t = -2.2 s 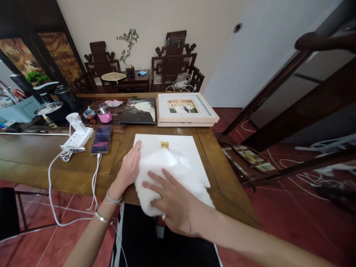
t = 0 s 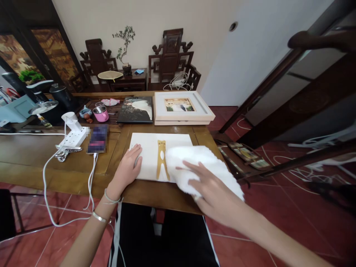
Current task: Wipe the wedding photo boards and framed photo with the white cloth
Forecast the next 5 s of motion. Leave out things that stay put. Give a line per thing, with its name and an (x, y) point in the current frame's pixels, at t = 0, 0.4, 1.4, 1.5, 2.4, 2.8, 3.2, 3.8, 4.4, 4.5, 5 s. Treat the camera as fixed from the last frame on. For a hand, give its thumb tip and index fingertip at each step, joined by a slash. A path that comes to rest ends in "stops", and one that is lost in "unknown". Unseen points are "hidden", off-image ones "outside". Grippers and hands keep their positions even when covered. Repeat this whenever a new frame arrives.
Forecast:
white fluffy cloth: (201, 171) (193, 148) (193, 151) (190, 147) (179, 149) (178, 166) (176, 162) (177, 178) (169, 152) (171, 165) (170, 150)
right hand: (201, 196)/(189, 195) (191, 162)/(184, 162) (188, 164)/(183, 166) (182, 153)/(178, 155) (170, 161)/(162, 158) (167, 188)/(157, 180) (167, 179)/(156, 173) (156, 205)/(150, 194) (154, 168)/(148, 162) (154, 189)/(148, 181) (156, 163)/(149, 156)

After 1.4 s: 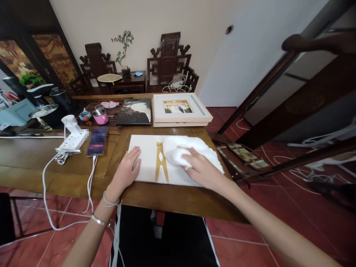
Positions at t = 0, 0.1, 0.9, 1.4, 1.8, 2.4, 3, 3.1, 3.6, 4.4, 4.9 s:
white fluffy cloth: (191, 153) (188, 149) (177, 150) (177, 168) (174, 164) (176, 180) (168, 154) (169, 167) (168, 152) (170, 155) (165, 162)
right hand: (186, 166)/(181, 168) (180, 155)/(176, 157) (169, 163)/(161, 159) (166, 190)/(156, 182) (166, 181)/(155, 175) (155, 208)/(149, 196) (153, 170)/(147, 164) (153, 191)/(147, 183) (155, 165)/(148, 158) (160, 172)/(152, 165) (150, 185)/(143, 178)

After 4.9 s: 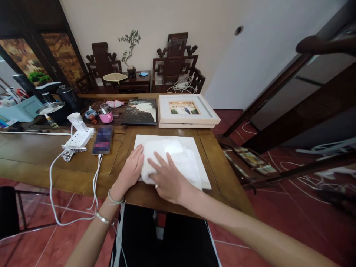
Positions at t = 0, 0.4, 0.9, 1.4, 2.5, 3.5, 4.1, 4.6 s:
white fluffy cloth: (171, 163) (178, 163) (166, 160) (174, 154) (206, 164) (214, 182) (194, 140) (217, 189)
left hand: (143, 155)/(146, 147) (144, 156)/(147, 150) (142, 158)/(144, 140) (144, 156)/(148, 149) stops
right hand: (155, 185)/(148, 178) (166, 182)/(158, 175) (154, 185)/(147, 181) (173, 170)/(165, 169) (207, 176)/(199, 180) (223, 206)/(210, 210) (191, 143)/(192, 146) (229, 214)/(212, 216)

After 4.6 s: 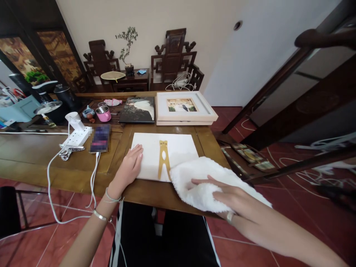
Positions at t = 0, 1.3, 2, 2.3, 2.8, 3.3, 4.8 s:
white fluffy cloth: (212, 185) (179, 144) (175, 153) (172, 148) (171, 155) (169, 171) (153, 137)
right hand: (224, 209)/(207, 212) (169, 150)/(163, 150) (168, 171)/(159, 168) (158, 161)/(153, 155) (156, 171)/(149, 164) (148, 191)/(145, 184) (142, 144)/(139, 144)

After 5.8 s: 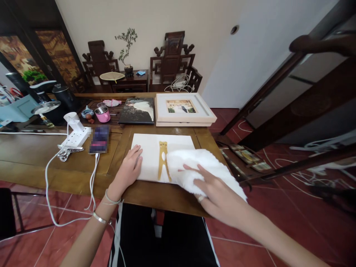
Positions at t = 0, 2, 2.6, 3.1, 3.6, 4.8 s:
white fluffy cloth: (203, 172) hidden (175, 167) (175, 145) (163, 165) (180, 175)
white wedding photo board with yellow stand: (166, 159) (167, 160) (167, 159) (166, 159) (167, 159) (158, 174)
left hand: (142, 157)/(146, 151) (141, 157)/(145, 150) (140, 157)/(144, 149) (139, 156)/(144, 146) (136, 155)/(137, 140) unknown

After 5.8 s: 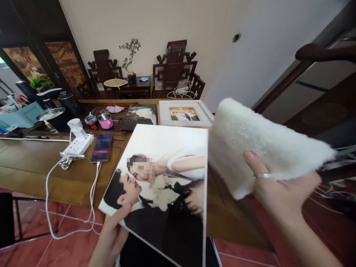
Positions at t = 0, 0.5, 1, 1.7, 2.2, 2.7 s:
white fluffy cloth: (261, 148) (199, 179) (199, 187) stops
white wedding photo board with yellow stand: (164, 182) (128, 169) (132, 161) (129, 151) (134, 129) (139, 121)
dark wedding photo board: (140, 116) (140, 116) (140, 116) (137, 111) (132, 103) (135, 102)
left hand: (128, 201)/(128, 184) (113, 187)/(107, 175) (120, 170)/(118, 163) (119, 163)/(115, 157) (127, 137)/(125, 135) (137, 130)/(137, 132)
right hand: (240, 156)/(245, 154) (178, 206)/(193, 213) (150, 129)/(148, 126) (142, 123)/(136, 118) (152, 104)/(140, 100) (151, 103)/(140, 100)

